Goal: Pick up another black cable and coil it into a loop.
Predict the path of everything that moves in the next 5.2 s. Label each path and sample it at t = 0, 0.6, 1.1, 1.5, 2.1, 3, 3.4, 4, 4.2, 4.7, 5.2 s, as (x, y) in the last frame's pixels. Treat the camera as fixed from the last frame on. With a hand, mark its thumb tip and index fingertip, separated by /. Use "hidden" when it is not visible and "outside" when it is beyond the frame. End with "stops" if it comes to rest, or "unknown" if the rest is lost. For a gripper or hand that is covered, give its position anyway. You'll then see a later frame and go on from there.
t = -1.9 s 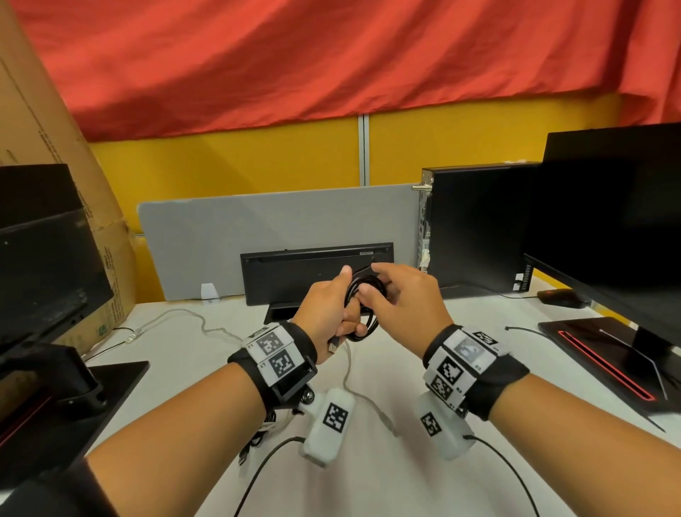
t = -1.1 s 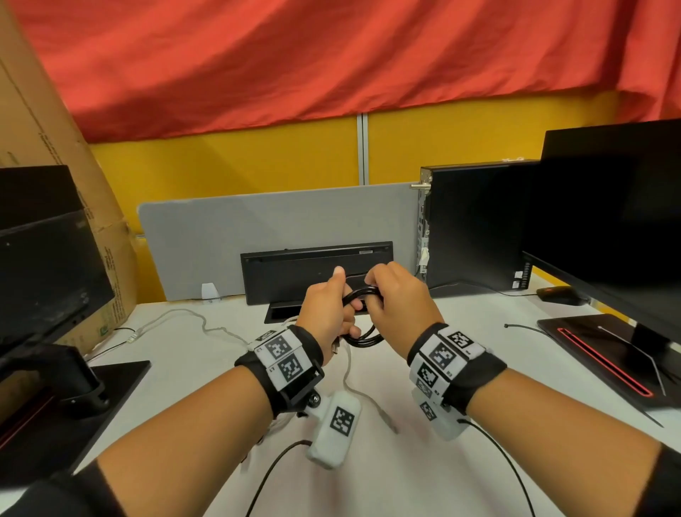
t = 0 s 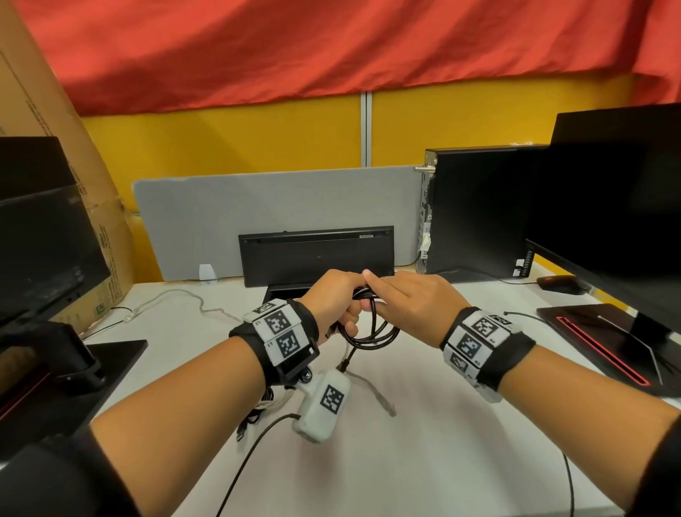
black cable with plugs: (369, 320) (368, 316) (365, 289) (358, 286) (344, 288) (372, 275) (370, 280) (368, 277) (365, 288) (350, 278) (347, 274)
left hand: (365, 280)/(374, 297) (369, 265)/(366, 289) (365, 258)/(361, 279) (357, 256)/(352, 275) (342, 255)/(338, 278) (355, 241)/(359, 261) (357, 248)/(361, 272) (355, 245)/(358, 269) (359, 250)/(359, 273) (341, 243)/(336, 267) (327, 238)/(331, 261)
right hand: (369, 304)/(365, 274) (370, 284)/(357, 286) (368, 252)/(369, 264) (387, 252)/(366, 264) (390, 251)/(376, 255) (369, 267)/(359, 267) (353, 283)/(359, 275) (369, 276)/(370, 277) (379, 284)/(387, 305) (368, 275)/(363, 289) (374, 274)/(370, 285)

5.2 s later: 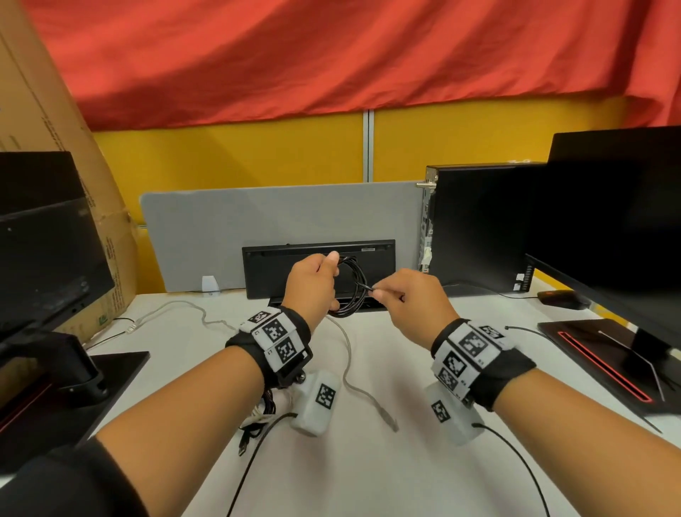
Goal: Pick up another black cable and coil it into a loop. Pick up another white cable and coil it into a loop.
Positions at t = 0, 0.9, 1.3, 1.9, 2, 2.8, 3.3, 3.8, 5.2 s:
black cable with plugs: (351, 288) (366, 283) (360, 288) (365, 292) (368, 292) (326, 315) (289, 386) (294, 415) (294, 415)
off-white network cable: (349, 356) (349, 356) (349, 356) (349, 356) (349, 356) (349, 356) (349, 356) (314, 318) (391, 274)
left hand: (332, 253)/(336, 275) (344, 267)/(358, 278) (338, 282)/(353, 289) (344, 286)/(359, 295) (342, 283)/(357, 292) (309, 295)/(317, 305) (288, 358)/(282, 361) (287, 378)/(282, 370) (276, 238)/(282, 251)
right hand: (377, 288)/(374, 299) (376, 284)/(385, 275) (372, 286)/(379, 273) (381, 283)/(369, 266) (376, 286)/(365, 269) (329, 330)/(322, 312) (327, 375)/(331, 374) (351, 411)/(372, 396) (505, 276)/(500, 287)

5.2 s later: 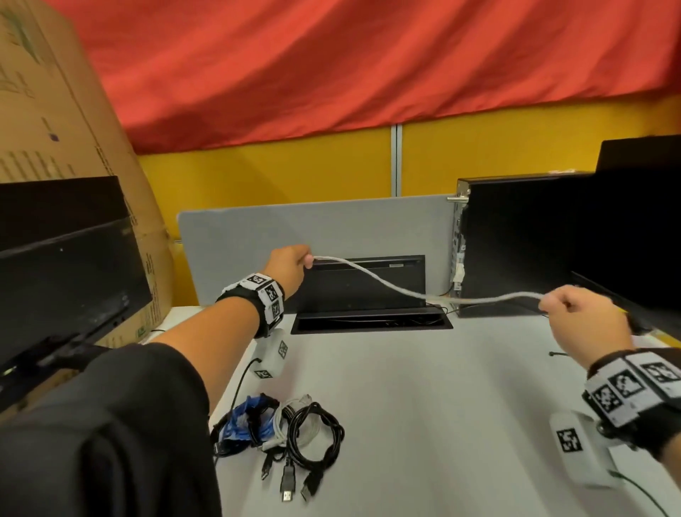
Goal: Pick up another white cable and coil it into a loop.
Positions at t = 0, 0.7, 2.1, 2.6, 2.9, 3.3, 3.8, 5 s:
off-white network cable: (420, 295) (447, 327) (421, 306) (414, 283) (424, 303) (410, 326) (411, 323) (386, 358)
left hand: (302, 256)/(307, 269) (404, 252)/(404, 266) (312, 263)/(305, 282) (392, 272)/(390, 298) (392, 323)/(388, 348) (377, 340)/(372, 365) (365, 316)/(362, 343) (382, 365)/(414, 354)
right hand: (549, 300)/(543, 311) (401, 247)/(399, 253) (543, 296)/(543, 315) (431, 286)/(420, 302) (458, 280)/(458, 300) (443, 302)/(453, 328) (456, 317)/(453, 348) (402, 326)/(402, 331)

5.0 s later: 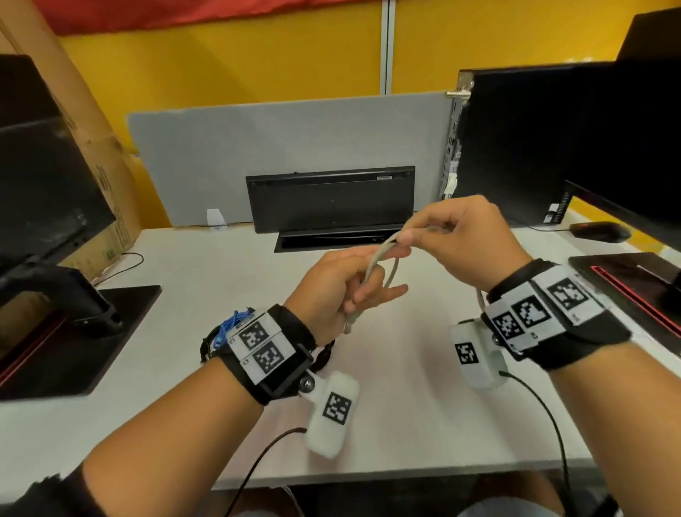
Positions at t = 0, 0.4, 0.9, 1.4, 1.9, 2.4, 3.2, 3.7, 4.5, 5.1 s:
off-white network cable: (380, 264) (372, 272) (350, 289) (382, 268) (378, 284) (346, 268) (383, 274) (379, 279) (375, 297) (386, 271)
left hand: (375, 271)/(408, 259) (359, 245)/(387, 247) (350, 247)/(344, 225) (375, 254)/(390, 295) (368, 252)/(411, 271) (337, 236)/(357, 235) (373, 242)/(382, 274) (358, 241)/(367, 280) (358, 248)/(368, 275) (368, 231)/(377, 259)
right hand: (398, 229)/(398, 236) (386, 261)/(374, 267) (364, 318)/(376, 345) (394, 245)/(392, 249) (421, 258)/(418, 278) (376, 293)/(398, 308) (396, 209)/(381, 203) (384, 267)/(367, 222) (381, 277)/(363, 265) (382, 258)/(396, 253)

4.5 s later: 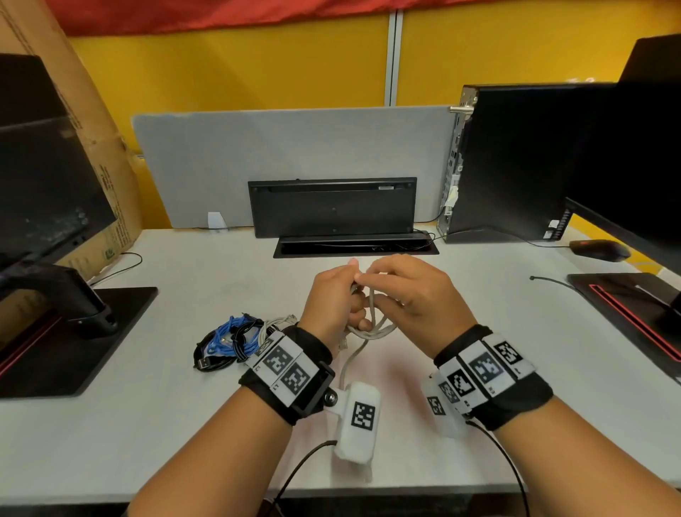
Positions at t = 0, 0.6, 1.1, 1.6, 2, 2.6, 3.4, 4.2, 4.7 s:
off-white network cable: (371, 309) (382, 284) (378, 275) (385, 274) (375, 265) (381, 256) (396, 255) (396, 249) (390, 250)
left hand: (356, 259)/(365, 287) (366, 243)/(374, 271) (365, 234)/(369, 262) (373, 232)/(372, 258) (361, 224)/(361, 249) (353, 211)/(367, 239) (369, 221)/(383, 245) (378, 209)/(385, 240) (372, 219)/(378, 243)
right hand: (377, 290)/(359, 276) (378, 271)/(394, 267) (389, 272)/(375, 287) (411, 244)/(397, 270) (412, 249)/(403, 261) (407, 249)/(396, 248) (401, 245)/(393, 251) (392, 258)/(402, 216) (403, 261)/(405, 245)

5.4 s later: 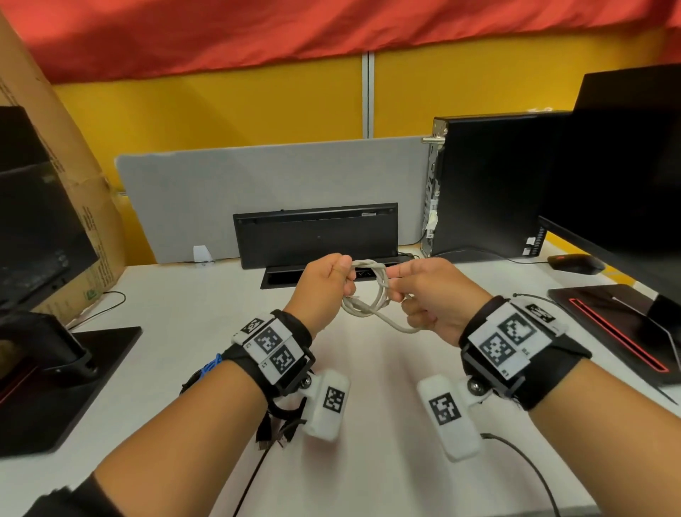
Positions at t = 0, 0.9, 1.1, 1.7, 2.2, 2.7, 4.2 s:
off-white network cable: (366, 288) (356, 277) (360, 278) (363, 275) (375, 274) (378, 287) (381, 307)
left hand: (342, 257)/(355, 278) (324, 247)/(337, 267) (328, 251)/(341, 268) (329, 258)/(350, 274) (358, 270)/(369, 285) (363, 284)/(373, 295) (374, 304)/(373, 304)
right hand: (393, 288)/(377, 282) (400, 279)/(393, 285) (382, 292)/(378, 300) (368, 279)/(364, 282) (388, 276)/(390, 268) (390, 281)/(388, 258) (383, 282)/(378, 293)

